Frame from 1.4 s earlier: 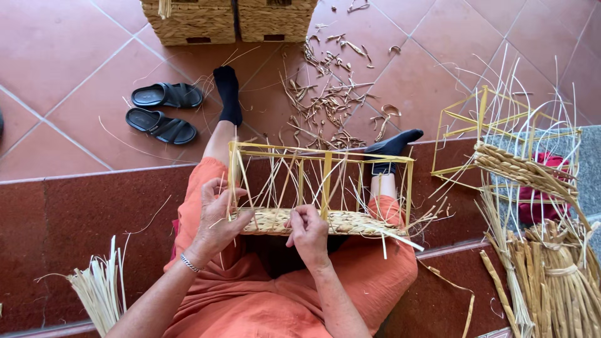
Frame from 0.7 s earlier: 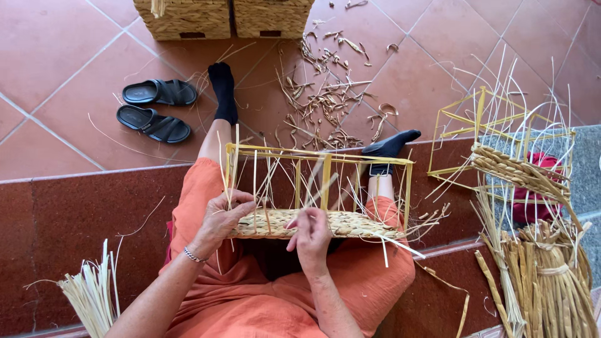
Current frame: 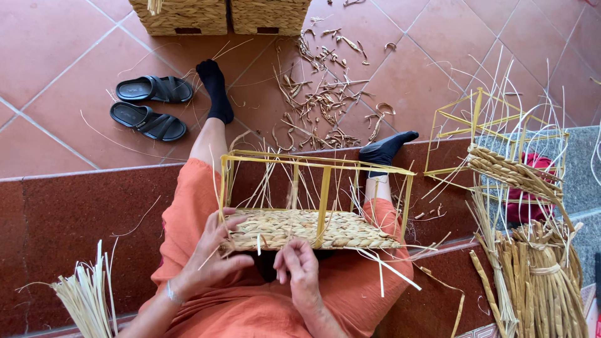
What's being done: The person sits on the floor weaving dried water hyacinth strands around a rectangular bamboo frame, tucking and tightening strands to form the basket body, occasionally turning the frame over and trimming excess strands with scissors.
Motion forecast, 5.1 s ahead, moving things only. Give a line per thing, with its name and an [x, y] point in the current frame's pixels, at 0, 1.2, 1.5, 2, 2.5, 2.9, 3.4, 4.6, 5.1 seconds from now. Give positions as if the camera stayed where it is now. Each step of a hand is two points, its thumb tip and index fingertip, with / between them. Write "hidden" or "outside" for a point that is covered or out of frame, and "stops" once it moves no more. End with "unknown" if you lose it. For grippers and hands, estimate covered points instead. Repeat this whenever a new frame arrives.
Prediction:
rectangular basket frame with woven base: [312, 208] [316, 211] [316, 213] [318, 215] [317, 218] [316, 216] [323, 218] stops
left hand: [250, 262]/[244, 219] [253, 255]/[251, 251] [253, 251]/[251, 242] [257, 240]/[254, 230] [252, 241]/[252, 238] [251, 238]/[253, 237] [254, 245]/[256, 242] [247, 260]/[253, 253] [262, 238]/[230, 190]
right hand: [288, 249]/[287, 247] [286, 268]/[281, 267] [295, 247]/[289, 243] [298, 231]/[304, 213] [271, 241]/[269, 233] [268, 222]/[264, 225] [267, 280]/[269, 269] [261, 252]/[256, 253] [264, 223]/[263, 216]

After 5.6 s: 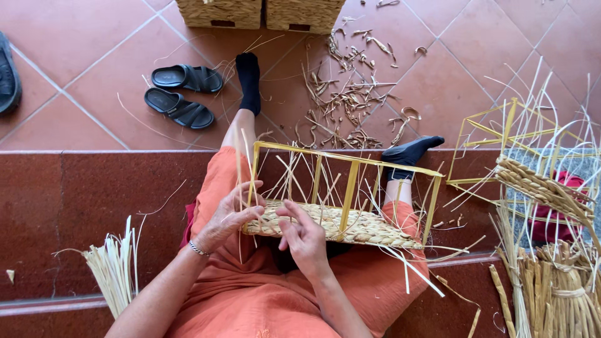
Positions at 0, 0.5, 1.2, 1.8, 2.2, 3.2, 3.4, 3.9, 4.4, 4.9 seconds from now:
rectangular basket frame with woven base: [340, 202] [342, 202] [334, 207] [335, 201] [342, 192] [350, 166] [347, 165] [331, 179] stops
left hand: [262, 210]/[262, 184] [232, 215]/[237, 219] [258, 202]/[252, 191] [271, 203]/[277, 191] [241, 218]/[238, 192] [261, 202]/[248, 173] [267, 238]/[265, 230] [314, 225]/[316, 228] [319, 223]/[319, 224] [310, 215]/[304, 216]
right hand: [283, 223]/[285, 204] [318, 271]/[316, 262] [366, 263]/[365, 256] [412, 251]/[427, 246] [443, 239]/[434, 228] [408, 242]/[421, 226] [409, 239]/[417, 225] [362, 267]/[369, 253] [361, 267]/[369, 253] [353, 271]/[359, 256]

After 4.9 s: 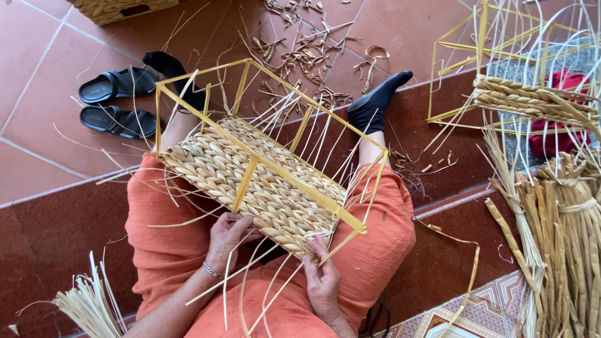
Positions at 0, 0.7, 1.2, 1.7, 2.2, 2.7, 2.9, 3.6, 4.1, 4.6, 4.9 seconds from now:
rectangular basket frame with woven base: [263, 169] [247, 183] [245, 186] [237, 193] [246, 191] [252, 180] [256, 174] [257, 175] stops
dark metal scissors: [378, 308] [378, 308] [378, 308] [370, 318] [403, 286] [267, 224] [258, 217] [255, 218] [257, 219] [272, 217] [268, 221]
left hand: [250, 214]/[246, 215] [207, 219]/[209, 217] [209, 225]/[208, 220] [203, 232]/[202, 226] [206, 227]/[207, 221] [216, 216]/[217, 207] [218, 214]/[220, 203] [220, 213]/[224, 204] [222, 212]/[226, 205] [226, 215]/[232, 214] [225, 214]/[231, 213]
right hand: [306, 260]/[309, 242] [404, 305]/[404, 303] [382, 319]/[398, 317] [357, 327]/[380, 323] [399, 291]/[411, 277] [275, 238]/[263, 212] [269, 230]/[250, 209] [271, 217]/[247, 209] [268, 229]/[250, 211] [279, 230]/[268, 208] [276, 233]/[262, 211]

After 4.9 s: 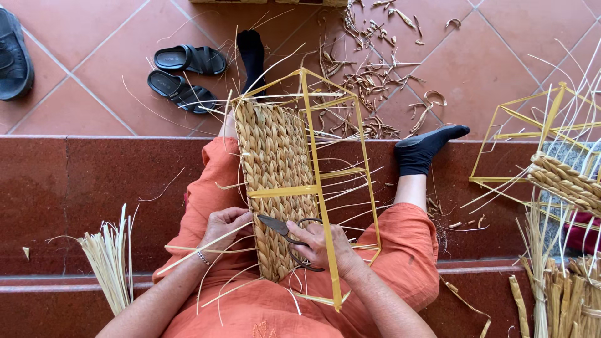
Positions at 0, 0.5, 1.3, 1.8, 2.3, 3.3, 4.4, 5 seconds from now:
rectangular basket frame with woven base: [296, 186] [292, 187] [289, 191] [294, 179] [246, 152] [365, 183] [338, 177] [335, 99]
dark metal scissors: [291, 234] [285, 233] outside outside outside stops
left hand: [250, 213]/[255, 214] [256, 209]/[258, 210] [259, 205]/[256, 193] [262, 165]/[257, 156] [189, 144]/[193, 143] [282, 273]/[294, 258] [331, 237]/[364, 232] [281, 129]/[300, 118]
right hand: [295, 248]/[289, 222] [288, 248]/[283, 223] outside outside [335, 282]/[333, 254] [416, 255]/[428, 237] [372, 243]/[398, 226] [414, 187]/[398, 181]

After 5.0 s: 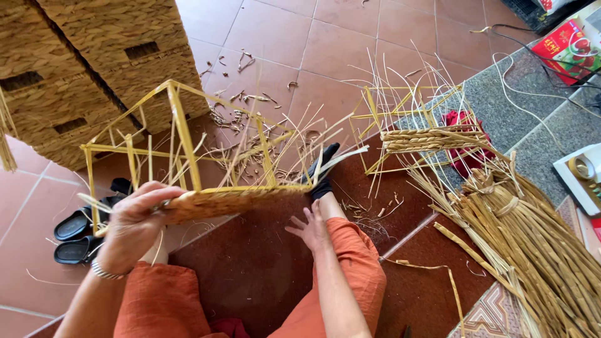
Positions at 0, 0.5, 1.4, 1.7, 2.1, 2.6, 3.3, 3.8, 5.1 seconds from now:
rectangular basket frame with woven base: [202, 169] [187, 127] [247, 263] [248, 255] [249, 244] [244, 247] [268, 256] stops
left hand: [175, 211]/[182, 195] [92, 187]/[84, 175] [156, 325]/[165, 320] [158, 313]/[170, 309] [163, 298]/[175, 297] [170, 310]/[170, 306] [311, 265]/[297, 225] [289, 277]/[287, 268] [332, 250]/[326, 239]
right hand: [316, 196]/[313, 201] [349, 150]/[330, 143] [355, 242]/[348, 238] [353, 240]/[347, 233] [359, 220]/[342, 215] [393, 233]/[392, 227] [334, 264]/[339, 231] [329, 255]/[325, 254] [323, 250]/[311, 240]

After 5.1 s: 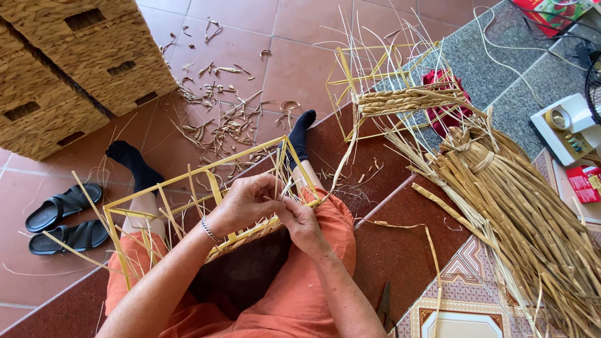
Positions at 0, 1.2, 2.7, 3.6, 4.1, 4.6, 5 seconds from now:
rectangular basket frame with woven base: [214, 216] [204, 201] [211, 204] [215, 208] stops
left hand: [284, 206]/[278, 197] [237, 153]/[233, 147] [219, 217]/[220, 210] [147, 137]/[133, 123] [252, 237]/[250, 196] [285, 202]/[282, 196] [279, 199]/[279, 189]
right hand: [278, 208]/[268, 200] [267, 146]/[267, 146] [302, 202]/[310, 186] [316, 225]/[317, 219] [299, 195]/[296, 186] [299, 187]/[305, 193] [353, 182]/[371, 179]

